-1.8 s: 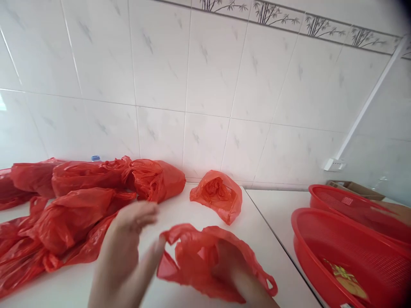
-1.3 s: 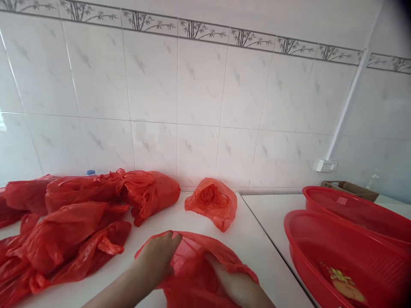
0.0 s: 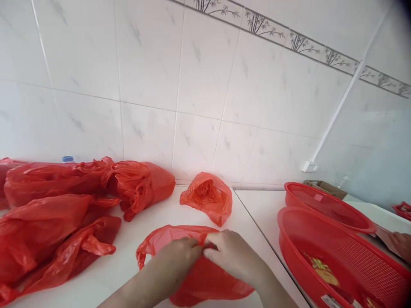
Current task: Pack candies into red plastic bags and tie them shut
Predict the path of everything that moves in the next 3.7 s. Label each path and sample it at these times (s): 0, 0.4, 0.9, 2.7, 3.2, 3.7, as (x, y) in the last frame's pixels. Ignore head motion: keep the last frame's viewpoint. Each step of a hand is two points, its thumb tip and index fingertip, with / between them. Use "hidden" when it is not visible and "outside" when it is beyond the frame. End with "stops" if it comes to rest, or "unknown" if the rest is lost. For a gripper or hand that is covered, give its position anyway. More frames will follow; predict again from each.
red plastic bag: (193, 267) (200, 263) (202, 263) (203, 234) (204, 238) (210, 246)
left hand: (185, 267)/(200, 260) (170, 278)/(195, 245) (172, 272)/(192, 243) unknown
right hand: (210, 244)/(209, 247) (220, 238)/(223, 243) (231, 240)/(228, 245) (238, 225)/(232, 229) (241, 225)/(236, 227) (210, 273)/(203, 251)

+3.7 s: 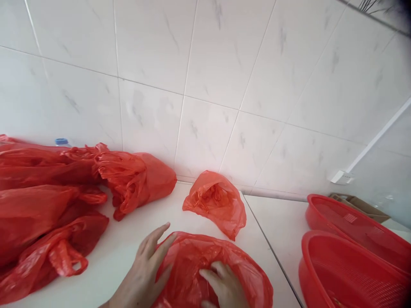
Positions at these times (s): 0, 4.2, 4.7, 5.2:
red plastic bag: (209, 272) (208, 279) (209, 276) (203, 280)
left hand: (163, 263)/(179, 240) (170, 267)/(174, 246) (171, 265)/(174, 246) (169, 257)/(170, 235)

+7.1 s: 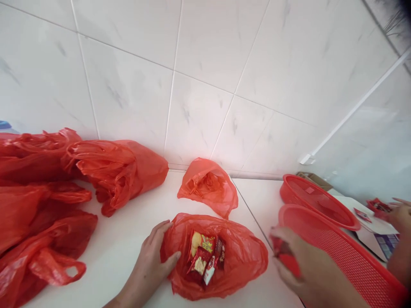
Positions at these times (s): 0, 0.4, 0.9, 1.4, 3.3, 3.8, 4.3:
red plastic bag: (213, 256) (212, 257) (212, 263) (229, 260) (210, 274) (200, 282) (195, 290)
dark red wrapped candy: (281, 248) (238, 257) (238, 257) hidden hidden hidden hidden
left hand: (173, 248)/(174, 225) (173, 250)/(174, 226) (175, 243)/(164, 224) (174, 190)/(164, 170) unknown
right hand: (279, 254)/(274, 235) (260, 247)/(256, 239) (256, 265)/(265, 257) (301, 212)/(294, 216) (234, 240)/(227, 242) (237, 254)/(214, 276) (202, 288)/(189, 263)

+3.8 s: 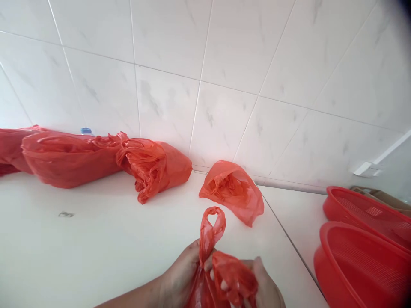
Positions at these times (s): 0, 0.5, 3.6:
red plastic bag: (217, 275) (212, 284) (35, 233)
right hand: (260, 258)/(233, 277) (219, 282)/(207, 257) (256, 231)/(251, 234)

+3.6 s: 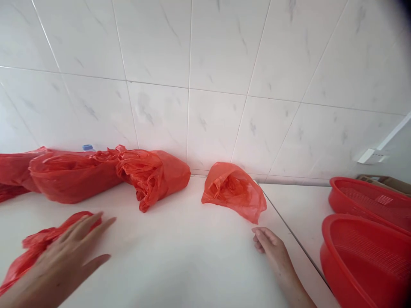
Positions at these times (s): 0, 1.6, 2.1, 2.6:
right hand: (256, 230)/(252, 233) (239, 235)/(234, 235) stops

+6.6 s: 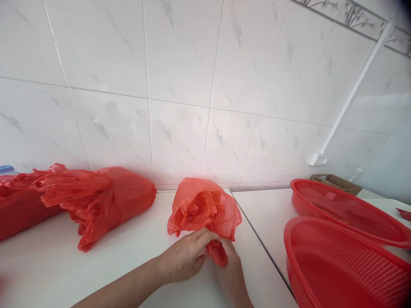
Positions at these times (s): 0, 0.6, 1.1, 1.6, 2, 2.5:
red plastic bag: (214, 245) (215, 246) (190, 241) (181, 246) (181, 242) (176, 260)
left hand: (197, 258)/(221, 244) (206, 235)/(207, 217) (168, 237)/(169, 232) (140, 225)/(142, 235) (150, 233)/(144, 223) (150, 260)/(150, 249)
right hand: (211, 250)/(211, 240) (222, 246)/(215, 250) (226, 250)/(222, 252) (227, 258)/(229, 267) (221, 264)/(219, 263) (225, 272)/(227, 278)

